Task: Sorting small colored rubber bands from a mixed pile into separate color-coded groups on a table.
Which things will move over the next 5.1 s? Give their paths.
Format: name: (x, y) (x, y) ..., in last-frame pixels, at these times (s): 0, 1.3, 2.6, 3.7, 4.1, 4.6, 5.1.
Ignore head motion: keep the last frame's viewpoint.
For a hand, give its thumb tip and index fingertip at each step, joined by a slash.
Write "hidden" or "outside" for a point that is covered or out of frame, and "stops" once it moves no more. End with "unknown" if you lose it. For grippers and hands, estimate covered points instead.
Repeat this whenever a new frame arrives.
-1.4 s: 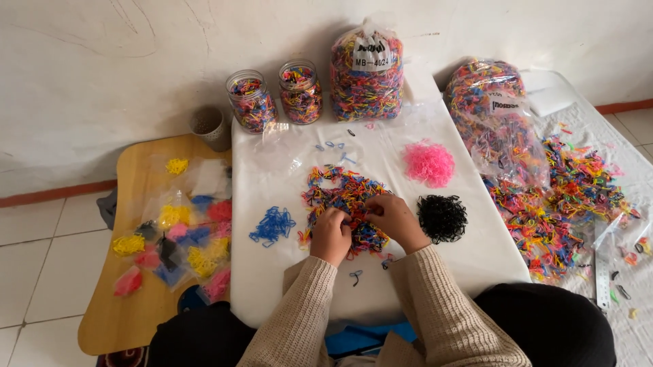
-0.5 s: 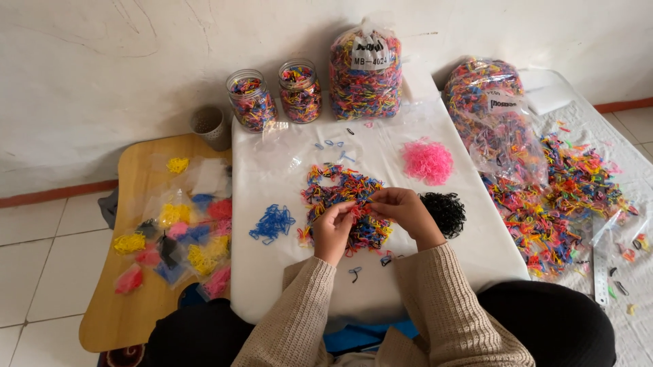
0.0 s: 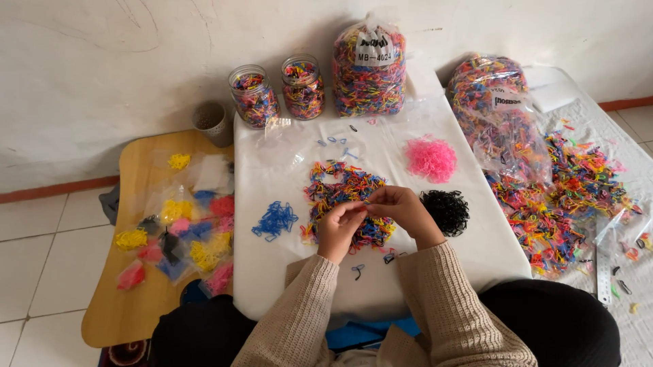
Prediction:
left hand: (365, 214)/(364, 203) (361, 209)/(363, 206) (356, 206)/(355, 200) (350, 211)/(352, 191) (358, 212)/(351, 209) (357, 213)/(351, 212) (347, 212)/(341, 190)

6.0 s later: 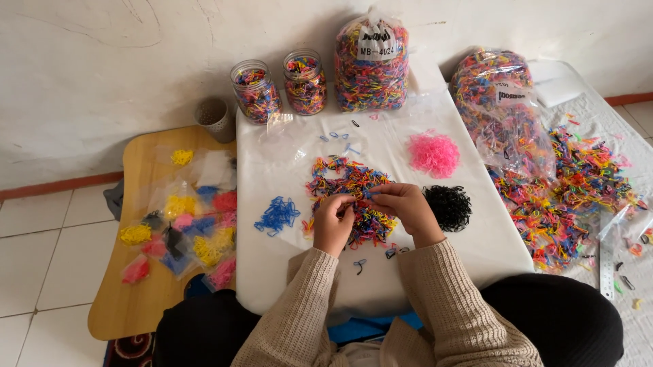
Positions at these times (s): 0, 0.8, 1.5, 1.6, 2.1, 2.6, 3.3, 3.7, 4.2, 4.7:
pile of mixed-color rubber bands: (351, 189) (351, 189) (351, 189) (351, 189) (351, 189) (351, 189) (351, 189) (350, 198) (350, 207) (350, 197)
small bunch of blue rubber bands: (368, 195) (363, 201) (361, 200) (360, 200) (367, 197) (353, 195) hidden hidden hidden hidden
left hand: (349, 206)/(354, 198) (356, 204)/(358, 204) (363, 207)/(358, 204) (357, 205)/(356, 204) (352, 204)/(355, 204) (345, 215)/(348, 204) (352, 236)/(343, 204) (339, 218)/(340, 204) (351, 214)/(347, 189) (353, 245)/(344, 214)
right hand: (374, 199)/(370, 190) (369, 203)/(365, 195) (367, 203)/(364, 195) (367, 203)/(363, 196) (373, 199)/(369, 192) (360, 195)/(357, 190) (319, 187)/(315, 177) (361, 233)/(371, 205) (371, 209)/(369, 187) (364, 237)/(374, 217)

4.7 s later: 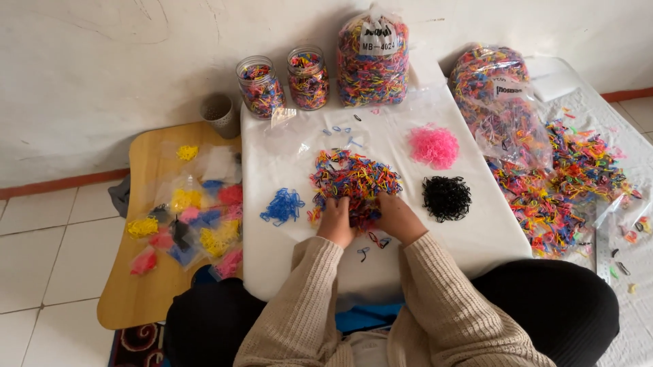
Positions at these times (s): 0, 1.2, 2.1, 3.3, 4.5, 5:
left hand: (357, 233)/(349, 204) (352, 201)/(333, 183) (329, 210)/(305, 195) (356, 219)/(358, 205) (360, 211)/(359, 191) (359, 206)/(357, 200)
right hand: (368, 225)/(378, 207) (379, 196)/(376, 188) (386, 202)/(386, 197) (372, 208)/(369, 201) (374, 199)/(375, 187) (380, 200)/(374, 194)

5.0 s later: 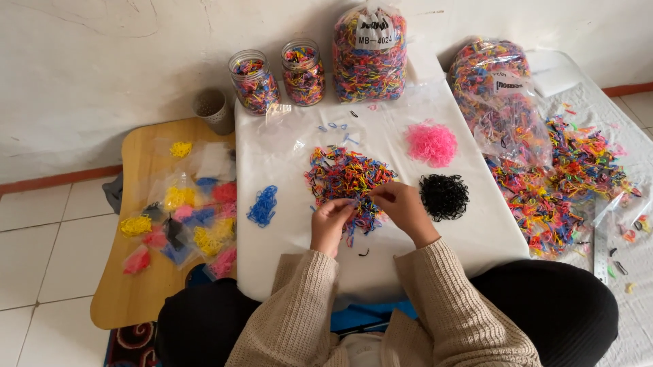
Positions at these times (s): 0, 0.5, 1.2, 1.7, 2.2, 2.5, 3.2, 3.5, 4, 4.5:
left hand: (354, 206)/(352, 199) (345, 200)/(345, 199) (367, 205)/(361, 197) (359, 203)/(355, 199) (366, 210)/(359, 196) (352, 204)/(347, 197) (267, 198)/(259, 187) (295, 193)/(293, 183) (371, 209)/(368, 194) (360, 208)/(358, 199)
right hand: (375, 200)/(369, 194) (372, 208)/(368, 201) (369, 201)/(367, 196) (365, 201)/(362, 196) (368, 197)/(364, 192) (369, 196)/(365, 191) (365, 215)/(358, 209) (368, 208)/(364, 201) (367, 204)/(365, 193) (375, 200)/(374, 190)

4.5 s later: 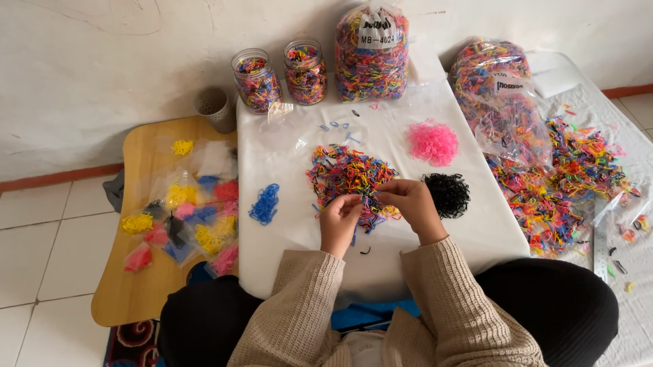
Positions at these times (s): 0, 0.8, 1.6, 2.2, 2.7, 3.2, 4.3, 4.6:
small bunch of blue rubber bands: (364, 200) (342, 205) hidden hidden hidden hidden hidden hidden
left hand: (363, 206)/(361, 197) (333, 193)/(342, 188) (344, 222)/(342, 212) (351, 227)/(349, 222) (359, 215)/(358, 214) (356, 208)/(359, 205) (261, 204)/(259, 193) (277, 208)/(268, 191)
right hand: (377, 199)/(377, 188) (377, 198)/(371, 188) (375, 201)/(373, 189) (367, 230)/(367, 219) (376, 209)/(372, 201) (378, 201)/(373, 196) (370, 216)/(370, 206) (377, 203)/(374, 198)

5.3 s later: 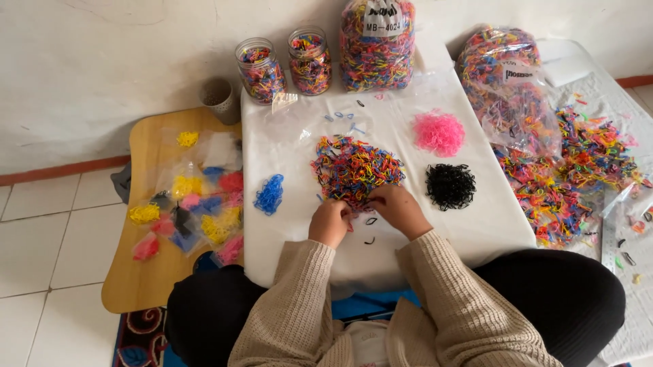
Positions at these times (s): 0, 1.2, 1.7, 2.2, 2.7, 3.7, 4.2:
left hand: (350, 217)/(350, 215) (356, 201)/(353, 198) (351, 203)/(355, 191) (353, 185)/(367, 183) (318, 175)/(319, 169) (340, 186)/(334, 182) (358, 183)/(359, 181)
right hand: (371, 204)/(366, 199) (360, 201)/(355, 190) (372, 190)/(373, 182) (366, 194)/(366, 183) (377, 180)/(371, 173) (379, 175)/(378, 170) (353, 183)/(354, 167)

